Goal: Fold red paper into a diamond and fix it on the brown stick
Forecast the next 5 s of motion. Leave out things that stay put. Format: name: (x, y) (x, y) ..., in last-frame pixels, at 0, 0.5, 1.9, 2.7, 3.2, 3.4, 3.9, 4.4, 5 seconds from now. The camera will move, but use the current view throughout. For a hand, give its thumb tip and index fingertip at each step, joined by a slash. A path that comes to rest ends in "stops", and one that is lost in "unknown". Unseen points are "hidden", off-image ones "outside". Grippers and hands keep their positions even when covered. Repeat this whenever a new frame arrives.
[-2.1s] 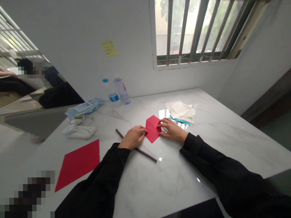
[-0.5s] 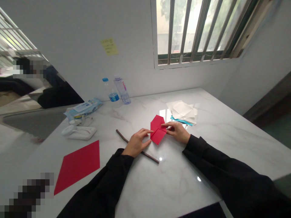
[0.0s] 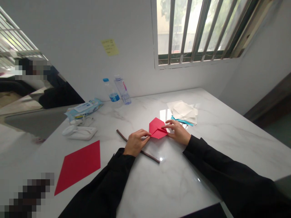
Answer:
left hand: (150, 137)/(152, 137) (153, 140)/(154, 140) (154, 139)/(152, 141) (154, 140)/(151, 143) (153, 139)/(154, 136) (153, 139)/(159, 133) (156, 138)/(160, 135) stops
right hand: (166, 132)/(162, 128) (167, 135)/(163, 136) (167, 137)/(168, 138) (166, 138)/(168, 138) (167, 137)/(167, 135) (167, 137)/(165, 132) (166, 136)/(162, 133) stops

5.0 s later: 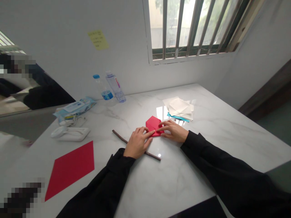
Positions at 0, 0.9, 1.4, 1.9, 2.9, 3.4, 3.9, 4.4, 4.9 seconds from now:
left hand: (152, 138)/(155, 132) (153, 134)/(155, 131) (148, 135)/(152, 132) (151, 135)/(153, 132) (152, 137)/(152, 130) (149, 132)/(148, 134) (149, 134)/(148, 137) stops
right hand: (161, 135)/(157, 132) (156, 134)/(158, 132) (157, 134)/(158, 133) (156, 135)/(158, 133) (163, 135)/(163, 135) (163, 135)/(163, 135) stops

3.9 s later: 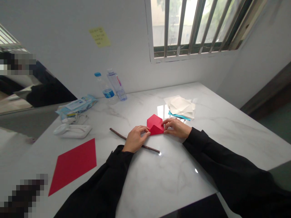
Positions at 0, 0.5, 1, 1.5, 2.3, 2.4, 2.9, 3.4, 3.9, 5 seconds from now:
left hand: (150, 132)/(149, 135) (149, 131)/(149, 135) (152, 131)/(150, 135) (152, 129)/(150, 135) (153, 130)/(150, 135) (153, 130)/(150, 135) (153, 131)/(153, 129) stops
right hand: (164, 132)/(165, 133) (165, 133)/(165, 134) (165, 133)/(166, 134) (165, 134)/(166, 135) (166, 132)/(158, 130) (163, 133)/(160, 133) stops

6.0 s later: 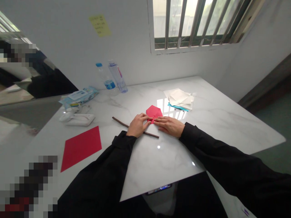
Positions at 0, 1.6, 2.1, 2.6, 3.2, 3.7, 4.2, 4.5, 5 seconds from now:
folded red paper: (154, 114) (153, 122) (152, 121) (153, 121) (152, 124) (153, 123) (154, 119) stops
left hand: (151, 121)/(153, 120) (144, 121)/(148, 120) (144, 121)/(148, 120) (144, 121)/(148, 121) (142, 121)/(148, 121) (145, 122)/(150, 120) (151, 126)/(152, 121) (149, 123)/(151, 122) (150, 128)/(151, 114)
right hand: (159, 128)/(152, 124) (148, 204)/(144, 204) unknown

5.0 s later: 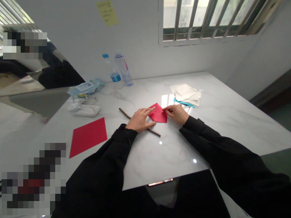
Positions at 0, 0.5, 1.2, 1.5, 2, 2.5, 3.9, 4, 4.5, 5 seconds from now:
left hand: (154, 122)/(155, 108) (155, 122)/(157, 117) (154, 120)/(158, 115) (154, 120)/(157, 112) (155, 118)/(155, 119) (155, 120)/(157, 119) (151, 119)/(155, 115) (151, 118)/(154, 116) stops
right hand: (167, 111)/(162, 111) (168, 111)/(162, 111) (167, 112)/(162, 112) (166, 113)/(161, 113) (164, 115)/(161, 115) (168, 113)/(161, 114) (162, 116)/(155, 112) (162, 116)/(155, 112) (160, 116)/(157, 115) (163, 115)/(157, 114)

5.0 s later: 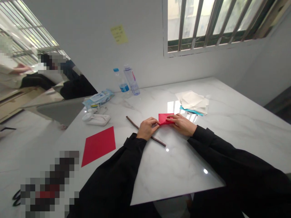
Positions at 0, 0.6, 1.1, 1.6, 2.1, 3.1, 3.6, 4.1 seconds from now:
left hand: (160, 125)/(160, 126) (162, 126)/(161, 127) (163, 126)/(164, 123) (165, 125)/(165, 121) (165, 126)/(165, 120) (165, 123)/(165, 120) stops
right hand: (170, 123)/(165, 122) (170, 124)/(164, 120) (170, 123)/(164, 120) (172, 124)/(167, 122) (176, 124)/(176, 124) (174, 122)/(176, 123) (174, 122)/(175, 122) (175, 122)/(174, 121)

